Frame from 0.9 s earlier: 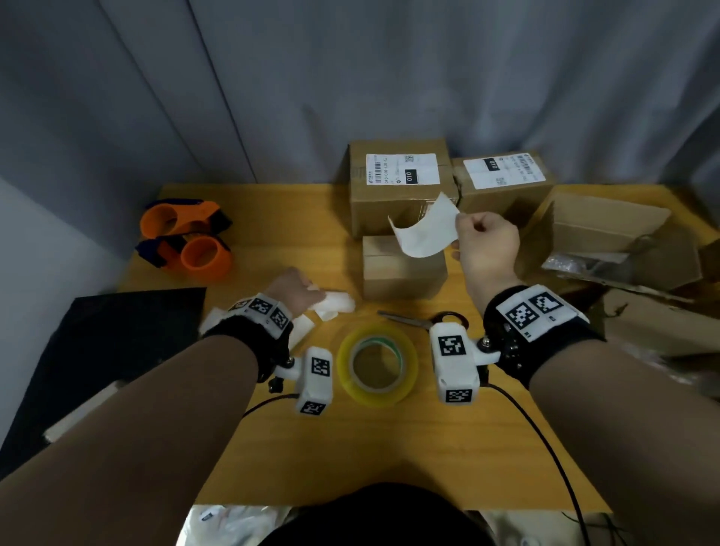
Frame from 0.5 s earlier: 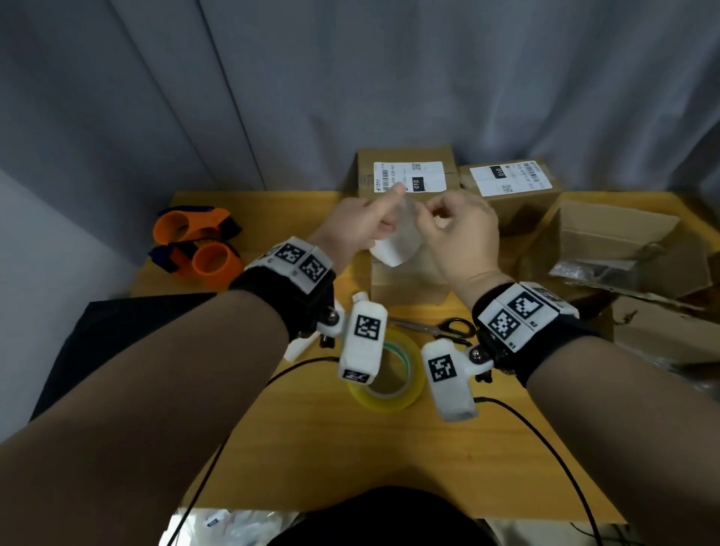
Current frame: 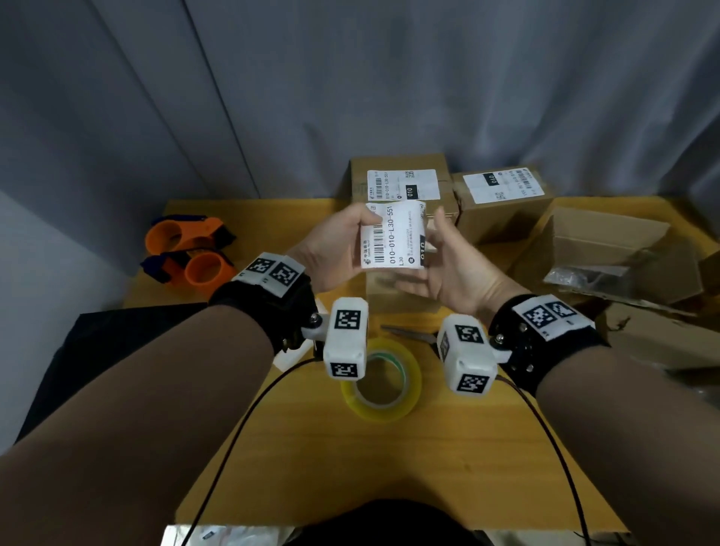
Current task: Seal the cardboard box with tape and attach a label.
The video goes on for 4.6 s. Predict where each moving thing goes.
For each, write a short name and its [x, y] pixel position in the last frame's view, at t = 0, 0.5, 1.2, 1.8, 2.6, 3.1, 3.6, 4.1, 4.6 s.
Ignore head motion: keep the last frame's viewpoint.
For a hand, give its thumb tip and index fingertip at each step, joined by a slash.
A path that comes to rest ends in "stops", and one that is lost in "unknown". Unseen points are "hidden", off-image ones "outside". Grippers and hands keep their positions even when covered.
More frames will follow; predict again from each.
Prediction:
white shipping label: [394, 235] [412, 237] [405, 270] stops
left hand: [382, 221]/[404, 210] [385, 234]/[381, 231] [380, 262]/[369, 265] [380, 256]/[371, 262] [382, 258]/[373, 262] [383, 258]/[376, 261] [351, 237]/[359, 269] [397, 269]/[392, 248] [399, 323]/[392, 258]
right hand: [431, 209]/[396, 223] [441, 231]/[444, 224] [436, 257]/[446, 244] [436, 252]/[446, 241] [396, 286]/[418, 245] [369, 301]/[398, 245] [346, 303]/[365, 243] [378, 302]/[409, 244] [380, 320]/[404, 257]

